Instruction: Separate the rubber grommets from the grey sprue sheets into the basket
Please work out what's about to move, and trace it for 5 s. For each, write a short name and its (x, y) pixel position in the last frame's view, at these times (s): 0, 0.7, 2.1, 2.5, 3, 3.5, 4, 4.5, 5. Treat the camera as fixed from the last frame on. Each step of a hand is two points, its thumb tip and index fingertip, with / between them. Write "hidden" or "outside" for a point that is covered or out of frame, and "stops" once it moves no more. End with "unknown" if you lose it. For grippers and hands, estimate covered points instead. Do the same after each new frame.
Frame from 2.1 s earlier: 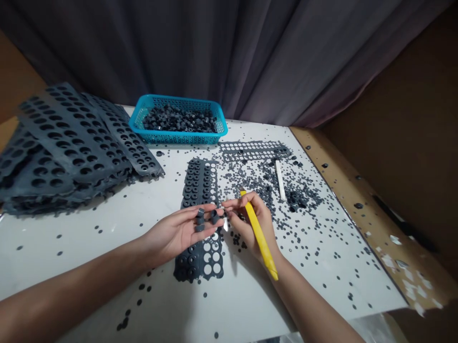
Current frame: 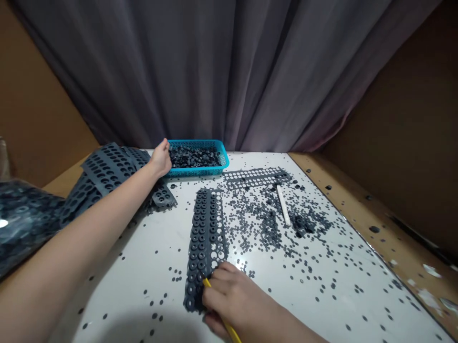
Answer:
yellow craft knife: (225, 319) (262, 244) (250, 240) (253, 238) (249, 242) (251, 238) (251, 238) (254, 230) (277, 230)
right hand: (206, 310)/(209, 309) (237, 237)/(225, 240) (226, 244)/(230, 248) (229, 238)/(230, 240) (227, 239)/(230, 244) (227, 237)/(231, 244) (228, 238)/(232, 243) (233, 223)/(230, 222) (252, 211)/(246, 219)

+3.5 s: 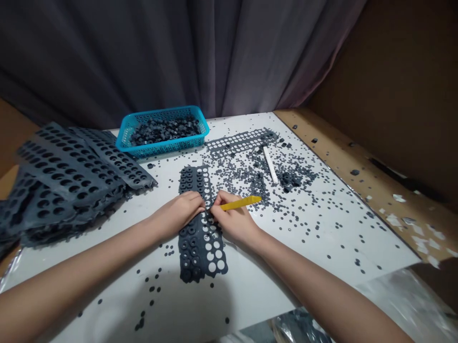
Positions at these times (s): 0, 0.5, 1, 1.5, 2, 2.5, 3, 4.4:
yellow craft knife: (239, 203) (238, 203) (241, 194) (264, 190) (241, 201) (239, 194) (233, 198) (234, 198)
left hand: (204, 207)/(201, 213) (196, 190)/(195, 195) (188, 188)/(196, 184) (187, 185)/(191, 188) (184, 198)/(181, 209) (187, 186)/(193, 190) (196, 192)/(201, 190) (202, 202)/(201, 205)
right hand: (215, 207)/(218, 212) (215, 207)/(220, 211) (218, 192)/(216, 192) (236, 175)/(232, 185) (227, 184)/(225, 186) (220, 188)/(214, 197) (218, 194)/(217, 205) (219, 195)/(219, 206)

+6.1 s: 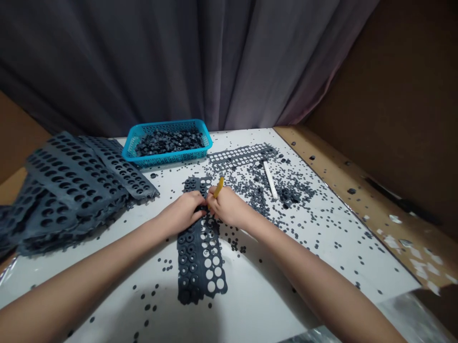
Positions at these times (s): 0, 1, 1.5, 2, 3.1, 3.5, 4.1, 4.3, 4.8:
yellow craft knife: (218, 188) (226, 183) (222, 184) (222, 184) (230, 177) (226, 181) stops
handful of grey rubber grommets: hidden (193, 196) hidden hidden (191, 185) (197, 190) (192, 180) (189, 176) (192, 182)
left hand: (204, 209)/(206, 210) (202, 200)/(202, 198) (205, 203)/(208, 201) (204, 194)/(205, 197) (200, 186)/(204, 187) (203, 194)/(207, 192) (205, 189)/(205, 194) (199, 178)/(200, 180) (192, 177)/(200, 181)
right hand: (211, 196)/(211, 205) (214, 188)/(212, 196) (213, 189)/(212, 197) (213, 189)/(213, 197) (218, 181)/(214, 187) stops

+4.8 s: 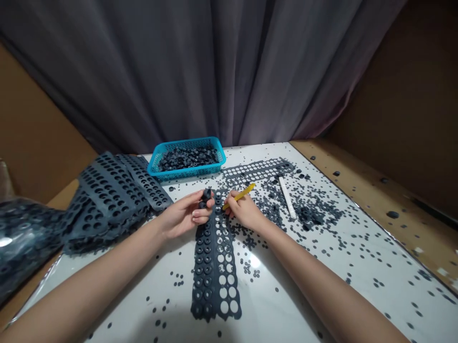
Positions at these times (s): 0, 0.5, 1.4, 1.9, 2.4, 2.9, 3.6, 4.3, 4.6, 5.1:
yellow craft knife: (240, 195) (241, 195) (244, 192) (240, 192) (240, 193) (239, 192) (241, 192) (240, 192) (249, 190) (243, 210)
handful of grey rubber grommets: (205, 198) (209, 206) (186, 157) hidden hidden hidden hidden hidden hidden hidden
handful of grey rubber grommets: hidden hidden hidden hidden hidden hidden (215, 192) (210, 183) (207, 179) (208, 197)
left hand: (206, 193)/(213, 197) (209, 195)/(218, 201) (191, 160)/(194, 154) (218, 206)/(222, 202) (221, 199)/(220, 204) (216, 190)/(216, 193) (218, 196)/(221, 193) (219, 185)/(218, 189) (209, 172)/(214, 173) (207, 189)/(215, 196)
right hand: (230, 198)/(227, 205) (230, 198)/(227, 205) (231, 192)/(229, 200) (230, 193)/(229, 200) (230, 193)/(228, 200) (230, 193)/(229, 200) (232, 189)/(230, 196) (232, 190)/(230, 196) (234, 180)/(227, 181) (212, 197)/(229, 193)

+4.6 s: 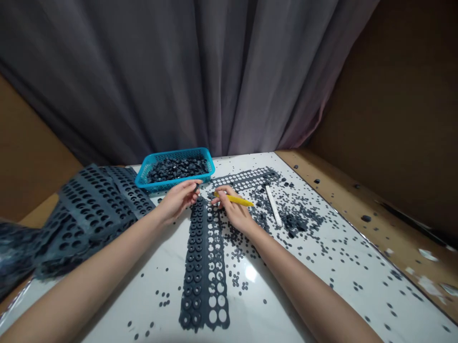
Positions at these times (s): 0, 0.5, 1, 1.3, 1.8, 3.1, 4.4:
yellow craft knife: (235, 200) (226, 220) (233, 217) (233, 216) (241, 204) (246, 202) (250, 202)
handful of grey rubber grommets: (195, 190) (195, 208) (193, 213) (192, 218) (190, 218) hidden hidden
left hand: (197, 183)/(202, 183) (194, 201)/(201, 207) (192, 206)/(201, 212) (193, 207)/(202, 213) (192, 208)/(201, 208) (155, 167)/(160, 164) (181, 212)/(184, 202)
right hand: (221, 190)/(215, 192) (197, 208)/(213, 205) (198, 207)/(218, 202) (200, 206)/(220, 201) (212, 190)/(213, 194) (238, 203)/(245, 219) (217, 195)/(214, 193)

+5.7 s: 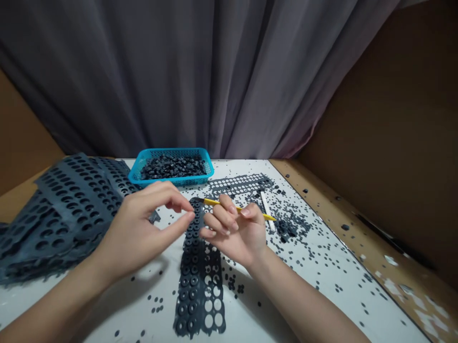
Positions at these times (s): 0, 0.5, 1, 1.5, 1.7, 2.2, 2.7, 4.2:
yellow craft knife: (238, 210) (236, 207) (239, 210) (237, 214) (237, 214) (241, 206) (240, 204) (235, 220)
left hand: (191, 212)/(188, 216) (201, 231)/(206, 232) (210, 243)/(218, 241) (212, 245)/(218, 250) (211, 242)/(217, 249) (190, 210)/(194, 211) (181, 216)/(186, 228) (177, 247)/(166, 256)
right hand: (241, 213)/(238, 216) (241, 209)/(237, 211) (237, 213)/(232, 215) (232, 219)/(226, 218) (231, 219)/(224, 217) (232, 208)/(227, 202) (232, 206)/(227, 202) (228, 222)/(233, 232)

